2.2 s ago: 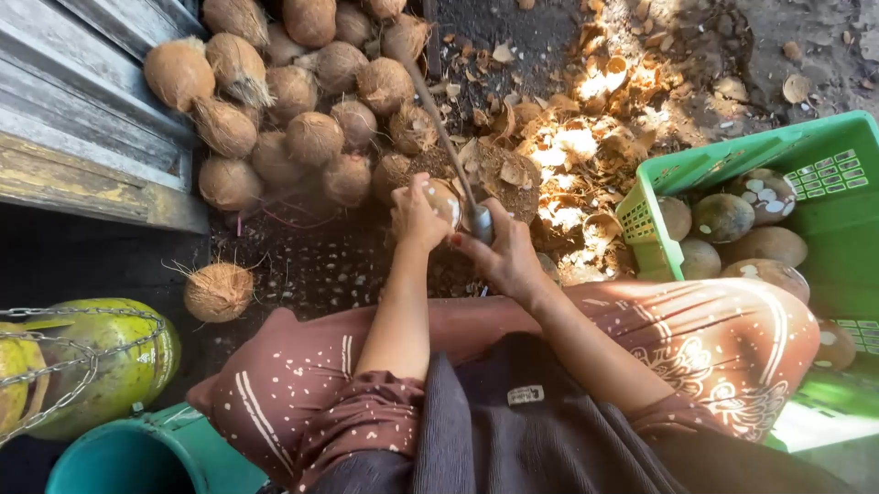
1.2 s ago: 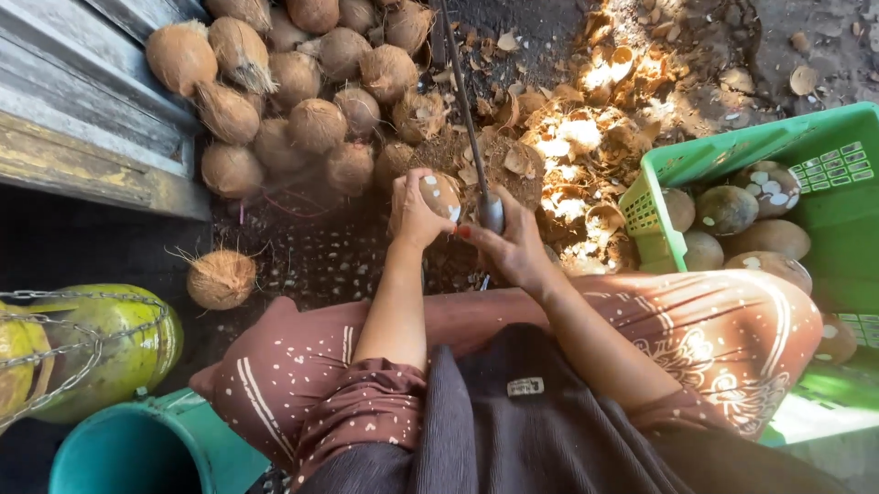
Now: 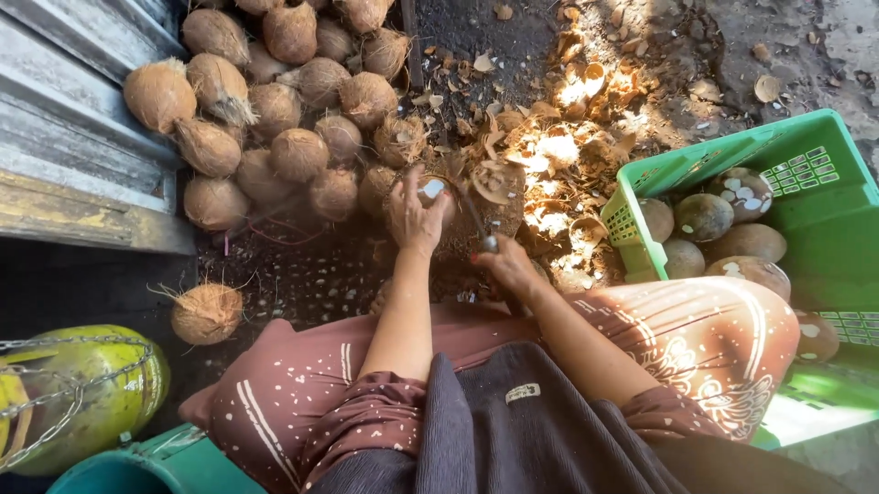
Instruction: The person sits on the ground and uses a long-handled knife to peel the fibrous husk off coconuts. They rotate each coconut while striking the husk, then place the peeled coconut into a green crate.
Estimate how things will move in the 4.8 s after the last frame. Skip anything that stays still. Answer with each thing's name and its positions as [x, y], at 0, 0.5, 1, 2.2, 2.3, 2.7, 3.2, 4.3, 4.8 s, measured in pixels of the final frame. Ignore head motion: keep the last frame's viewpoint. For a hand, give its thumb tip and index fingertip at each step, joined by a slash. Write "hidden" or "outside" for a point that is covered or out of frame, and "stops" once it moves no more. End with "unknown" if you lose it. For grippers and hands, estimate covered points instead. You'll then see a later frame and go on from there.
curved machete knife: [475, 217] [482, 217] [486, 206] [471, 188] [487, 193] [436, 258] [482, 198] stops
peeled coconut with white spots: [426, 200] [442, 202] [427, 200] [418, 197] [402, 186] [326, 163] [420, 182] [836, 321] [843, 307]
left hand: [443, 195]/[421, 169] [454, 229]/[446, 181] [431, 229]/[427, 178] [439, 201]/[401, 175] [406, 181]/[375, 171] [288, 188]/[343, 144] [369, 159]/[404, 160] [409, 166]/[405, 156] [417, 194]/[404, 178]
right hand: [475, 259]/[481, 255] [472, 254]/[475, 257] [478, 249]/[484, 248] [471, 253]/[478, 247] [478, 237]/[483, 231] [457, 282]/[461, 283] [484, 230]/[497, 219] [812, 316]/[809, 312] [519, 221]/[525, 209]

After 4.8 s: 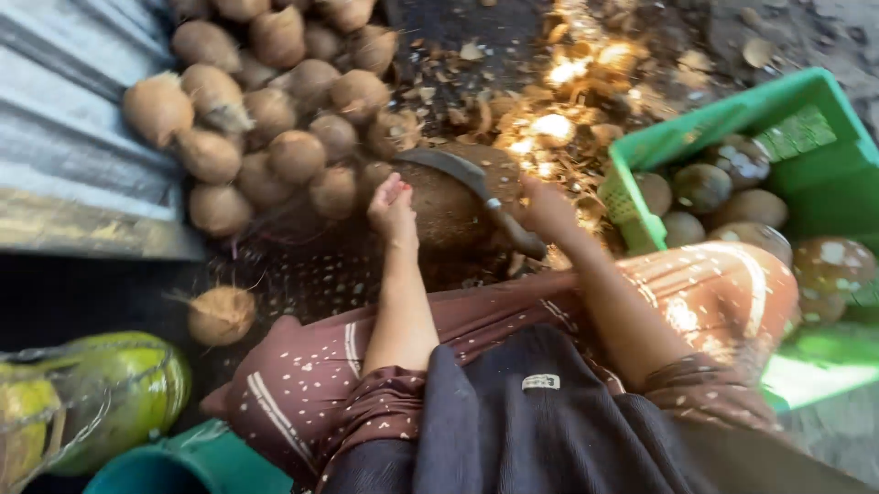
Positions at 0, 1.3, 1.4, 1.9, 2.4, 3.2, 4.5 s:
curved machete knife: [477, 185] [464, 170] [460, 169] [457, 168] [458, 169] [471, 169] [473, 170]
round orange-brown husked coconut: [220, 316] [220, 316] [220, 316] [240, 315] [247, 307] [150, 297] [152, 300]
tufted brown husked coconut: [220, 209] [220, 209] [220, 209] [220, 209] [220, 209] [220, 209] [241, 221]
left hand: [411, 188]/[397, 174] [252, 238]/[242, 221] [204, 265]/[188, 261] [236, 311]/[199, 329] [250, 285]/[217, 310] [185, 294]/[125, 288] [257, 213]/[208, 230]
right hand: [512, 207]/[517, 195] [503, 230]/[495, 187] [498, 229]/[492, 189] [495, 231]/[491, 188] [502, 232]/[490, 190] [502, 231]/[503, 187] [503, 239]/[505, 187]

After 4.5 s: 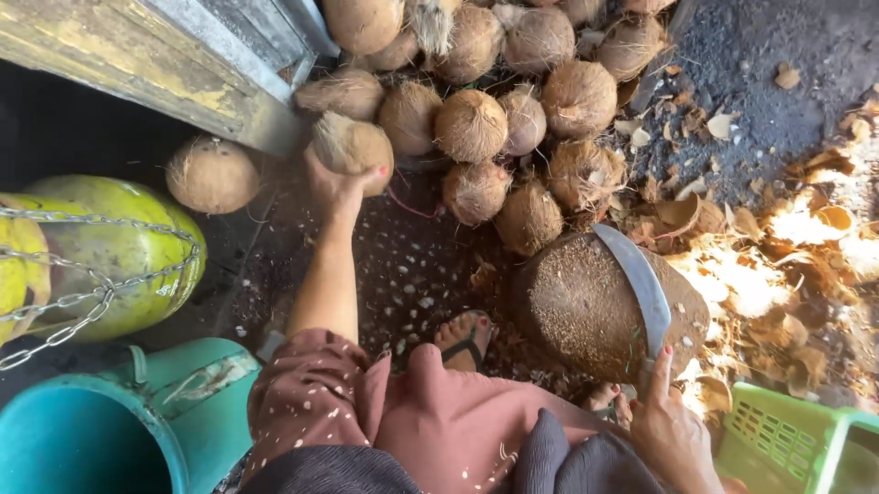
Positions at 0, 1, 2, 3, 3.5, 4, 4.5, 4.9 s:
curved machete knife: [652, 302] outside outside [615, 321] [758, 347] [630, 317] [816, 350] [760, 340]
tufted brown husked coconut: [354, 154] [607, 286] [612, 312] [563, 296] [570, 296] [596, 296] [609, 287] [614, 294]
red plastic string: [409, 206] [530, 237] [550, 243] [550, 220] [531, 246] [566, 237] [589, 228] [598, 233]
left hand: [382, 164]/[314, 142] [611, 357]/[632, 252] [615, 371]/[638, 292] [556, 350]/[571, 263] [582, 357]/[573, 255] [585, 344]/[595, 260] [604, 340]/[627, 257] [619, 348]/[629, 262]
right hand: [631, 400]/[673, 348] [776, 476]/[828, 454] [726, 470]/[751, 453] [574, 386]/[576, 379] [641, 430]/[661, 417] [582, 409]/[592, 379] [682, 448]/[707, 428] [656, 453]/[670, 427]

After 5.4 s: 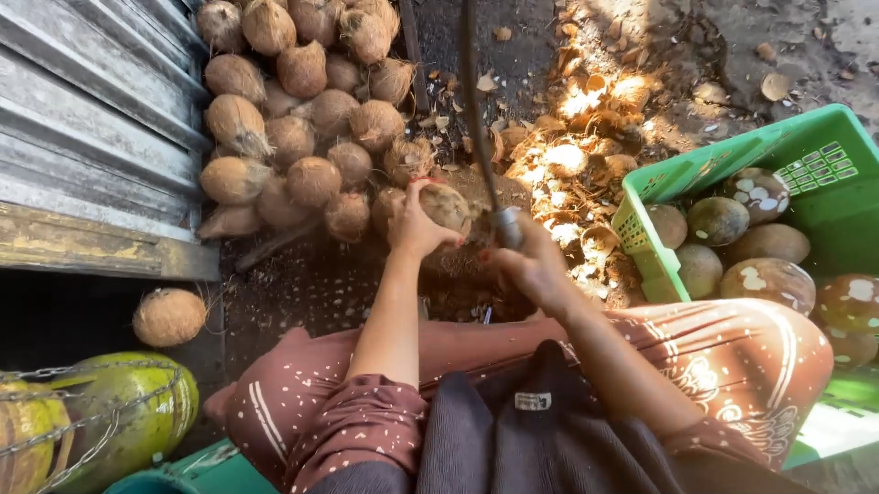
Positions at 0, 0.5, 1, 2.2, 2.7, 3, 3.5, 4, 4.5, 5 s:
curved machete knife: [479, 144] [473, 159] [478, 179] [479, 205] [465, 214] [478, 150] [477, 168] [468, 183] [474, 158] [479, 166]
red plastic string: [424, 178] [422, 183] [424, 184] [398, 210] [415, 187] [420, 182] [424, 180] [421, 183] stops
right hand: [485, 264]/[485, 244] [477, 262]/[479, 246] [469, 268]/[481, 249] [489, 276]/[499, 275] [474, 285]/[482, 277] [471, 257]/[482, 238] [470, 253]/[483, 239] [471, 264]/[480, 247] [462, 254]/[477, 239] [469, 258]/[478, 245]

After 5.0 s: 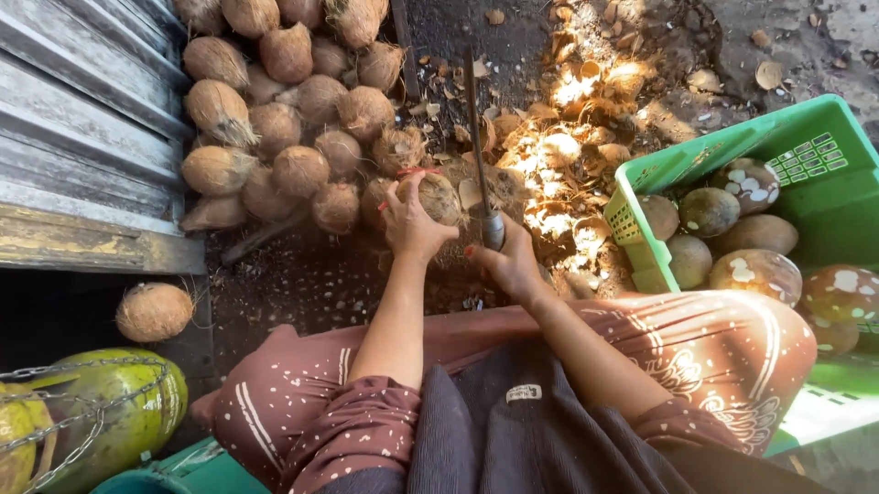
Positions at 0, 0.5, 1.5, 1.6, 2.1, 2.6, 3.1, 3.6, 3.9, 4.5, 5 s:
curved machete knife: [478, 158] [476, 225] [458, 180] [457, 192] [507, 204] [452, 197] [469, 186] [479, 153] [474, 192] [453, 189] [457, 187]
red plastic string: [412, 172] [414, 164] [411, 177] [405, 178] [417, 175] [428, 173] [438, 172] [444, 183] [436, 174] stops
left hand: [452, 233]/[423, 178] [434, 226]/[403, 170] [453, 237]/[433, 175] [454, 235]/[437, 173] [445, 242]/[426, 173] [460, 239]/[436, 205] [450, 235]/[419, 170] [442, 248]/[426, 176] [436, 245]/[414, 175] [457, 233]/[415, 173] [461, 230]/[420, 172]
right hand: [467, 253]/[476, 240] [477, 286]/[482, 282] [470, 262]/[471, 246] [475, 271]/[476, 259] [488, 251]/[496, 251] [463, 254]/[471, 243] [469, 265]/[474, 246] [475, 254]/[481, 237] [477, 269]/[480, 260] [458, 252]/[470, 243] [464, 256]/[474, 245]

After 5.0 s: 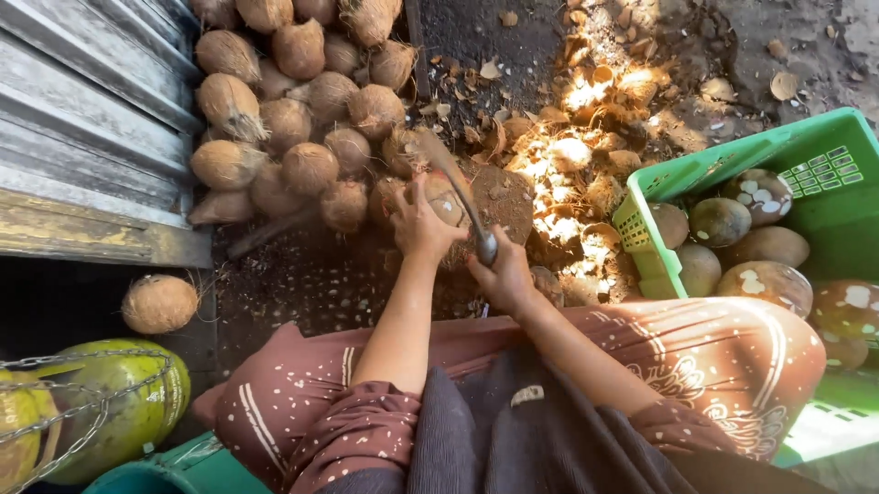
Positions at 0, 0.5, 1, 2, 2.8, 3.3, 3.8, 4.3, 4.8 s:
curved machete knife: [461, 192] [460, 189] [466, 183] [472, 150] [478, 211] [476, 212] [483, 209] [483, 221] [454, 159]
left hand: [465, 234]/[425, 176] [471, 242]/[430, 185] [457, 242]/[419, 184] [446, 245]/[399, 181] [460, 245]/[422, 187] [464, 240]/[423, 182] [468, 239]/[424, 181] [457, 247]/[416, 187] [455, 244]/[414, 184]
right hand: [468, 261]/[477, 250] [471, 270]/[478, 259] [465, 260]/[475, 253] [461, 247]/[472, 229] [478, 279]/[484, 273] [472, 275]/[479, 273] [472, 276]/[478, 274] [464, 270]/[471, 264] [454, 259]/[465, 240]

